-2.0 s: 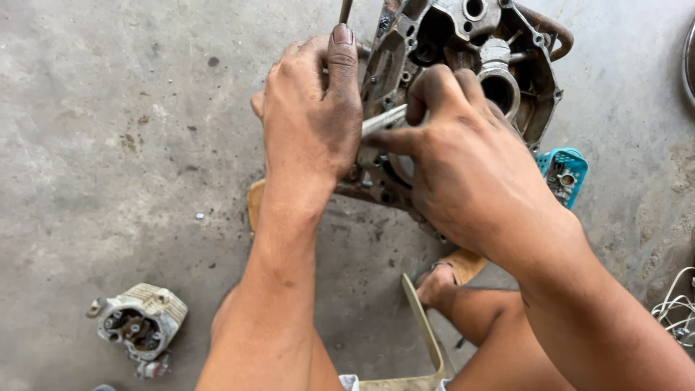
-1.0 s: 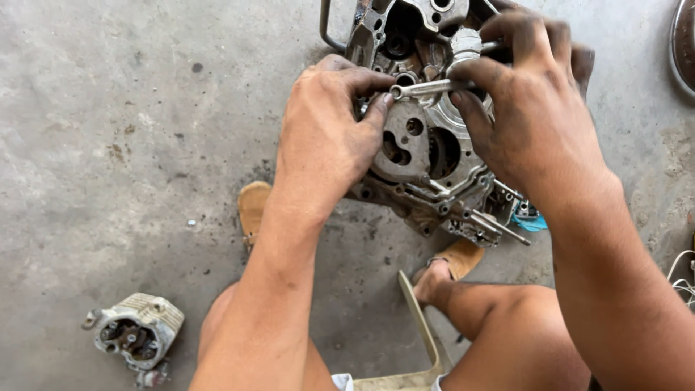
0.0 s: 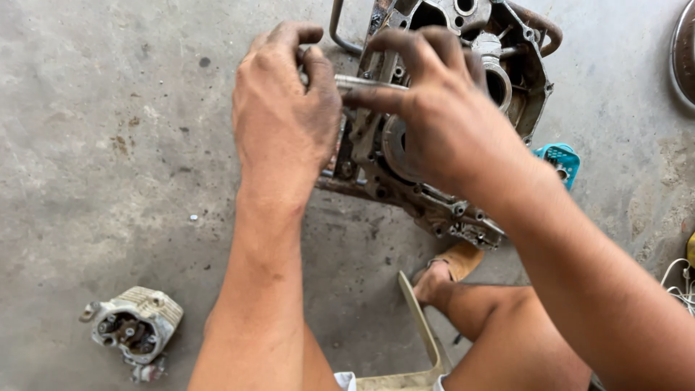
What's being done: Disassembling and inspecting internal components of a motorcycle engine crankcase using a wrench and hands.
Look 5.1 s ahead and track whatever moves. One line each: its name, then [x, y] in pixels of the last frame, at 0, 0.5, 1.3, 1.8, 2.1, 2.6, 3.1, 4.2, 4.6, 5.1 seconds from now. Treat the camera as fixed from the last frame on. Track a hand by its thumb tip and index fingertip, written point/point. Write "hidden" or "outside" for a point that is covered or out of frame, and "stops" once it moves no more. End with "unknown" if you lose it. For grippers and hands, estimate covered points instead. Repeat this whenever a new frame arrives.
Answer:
small silver combination wrench: [356, 85] [447, 69] [451, 136] [452, 124] [441, 115] [447, 72] [442, 76] [452, 92] [453, 118] [467, 113]
left hand: [306, 54]/[313, 35] [378, 112]/[411, 78] [390, 119]/[410, 89] [407, 140]/[412, 88] [402, 138]/[413, 85] [409, 112]/[407, 95] [398, 108]/[403, 92] [403, 93]/[400, 96] [407, 98]/[402, 92] [407, 98]/[401, 101]
right hand: [424, 123]/[352, 99] [511, 73]/[459, 52] [468, 190]/[481, 159] [473, 151]/[465, 120] [461, 127]/[454, 112] [467, 69]/[454, 60] [462, 79]/[448, 58] [436, 89]/[445, 86] [439, 114]/[447, 111] [445, 114]/[451, 103]

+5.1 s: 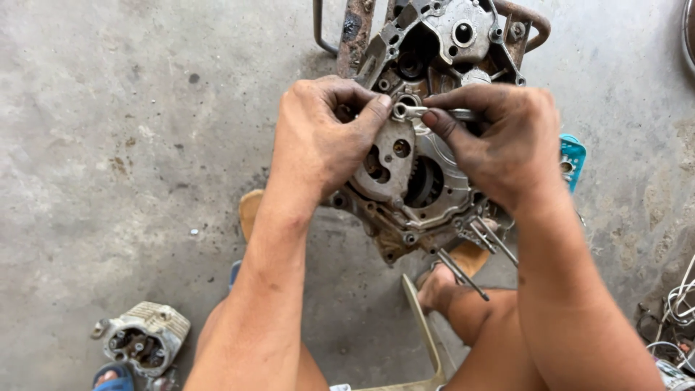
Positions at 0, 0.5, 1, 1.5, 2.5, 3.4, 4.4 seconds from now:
small silver combination wrench: [447, 113] [435, 92] [437, 93] [435, 94] [436, 98] [432, 173] [426, 159]
left hand: [381, 104]/[378, 106] [378, 94]/[381, 109] [388, 93]/[380, 110] [385, 94]/[378, 109] [396, 106]/[392, 103] [376, 178]/[338, 127] [385, 181]/[345, 112]
right hand: [426, 115]/[430, 104] [428, 103]/[428, 86] [425, 107]/[425, 98] [418, 103]/[426, 92] [425, 100]/[429, 93] [423, 183]/[427, 169] [420, 168]/[429, 146]

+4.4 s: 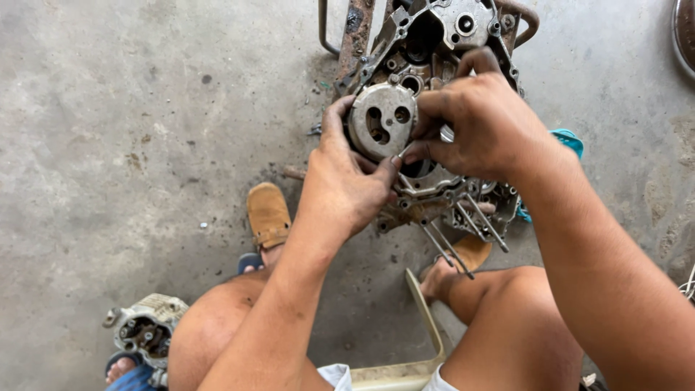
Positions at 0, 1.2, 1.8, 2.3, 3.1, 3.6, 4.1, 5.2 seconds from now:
small silver combination wrench: [426, 146] [430, 152] [433, 156] [440, 91] [431, 103] [439, 100] [439, 103] [424, 102]
grey metal engine crankcase: [434, 115] [437, 113] [445, 117] [441, 125] [440, 131] [443, 132] [441, 127] [439, 128]
left hand: [387, 165]/[348, 102] [389, 164]/[352, 98] [397, 162]/[362, 96] [395, 94]/[388, 96] [393, 86]/[388, 93] [404, 94]/[400, 91] [402, 92]/[401, 86] [404, 89]/[400, 85]
right hand: [421, 155]/[428, 133] [423, 158]/[431, 150] [421, 154]/[442, 156] [426, 102]/[448, 90] [423, 111]/[438, 112] [427, 111]/[433, 107] [422, 105]/[432, 94] [380, 191]/[440, 90]

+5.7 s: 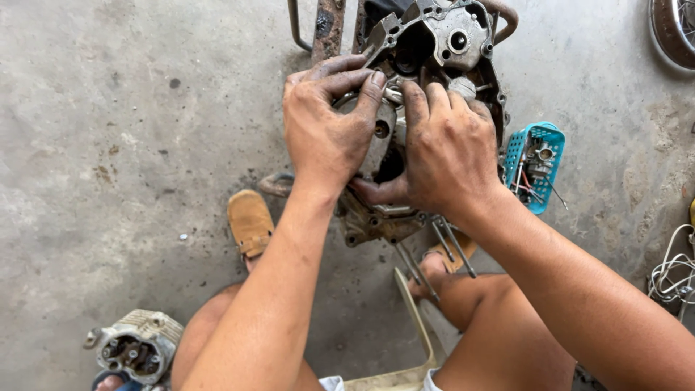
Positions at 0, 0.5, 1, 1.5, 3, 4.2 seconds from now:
small silver combination wrench: [399, 98] [396, 98] [439, 93] [419, 154] [407, 151] [404, 152]
left hand: [376, 82]/[377, 76] [379, 82]/[379, 76] [386, 87]/[379, 82] [364, 161]/[336, 95] [388, 160]/[406, 113] [375, 213]/[412, 129]
right hand: [348, 181]/[414, 79] [352, 179]/[412, 75] [429, 106]/[443, 84] [420, 156]/[403, 146] [406, 156]/[409, 144] [412, 155]/[417, 147]

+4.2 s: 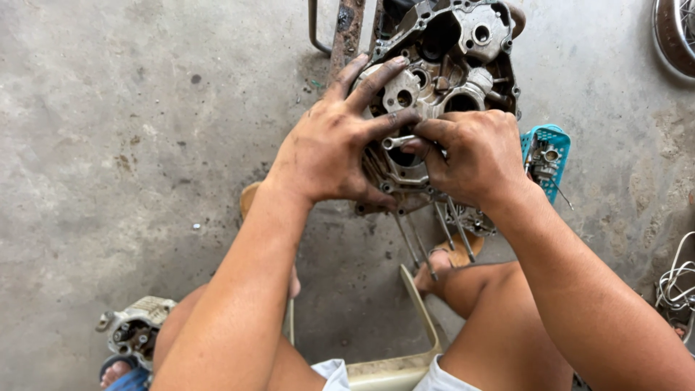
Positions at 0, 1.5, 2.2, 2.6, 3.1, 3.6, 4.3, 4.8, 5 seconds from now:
small silver combination wrench: [410, 140] [451, 97] [431, 83] [432, 61] [431, 68] [435, 71] [426, 67] [420, 71] [419, 73]
left hand: [382, 199]/[418, 116] [409, 143]/[376, 45] [417, 114]/[380, 80] [423, 112]/[377, 74] [417, 120]/[376, 73] [419, 98]/[386, 73] [413, 95]/[393, 76] [413, 87]/[389, 74] [417, 81]/[387, 68]
right hand: [418, 142]/[423, 135] [436, 103]/[460, 98] [425, 90]/[441, 79] [427, 74]/[438, 57] [417, 75]/[438, 74] [423, 76]/[441, 75] [422, 65]/[441, 69] [418, 73]/[438, 79] [420, 73]/[437, 80]

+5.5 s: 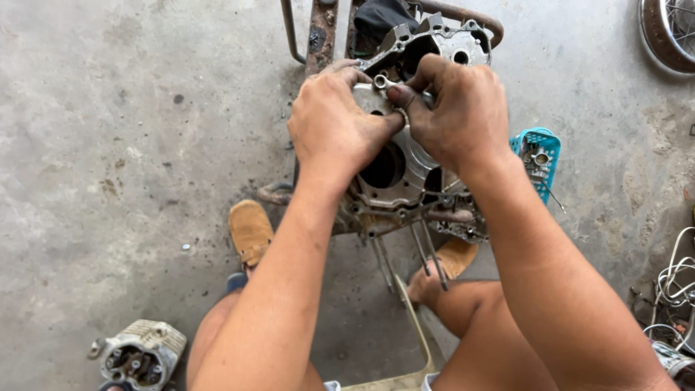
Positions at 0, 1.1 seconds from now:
small silver combination wrench: [404, 90] [388, 167]
right hand: [402, 93]/[423, 97] [385, 169]/[409, 169]

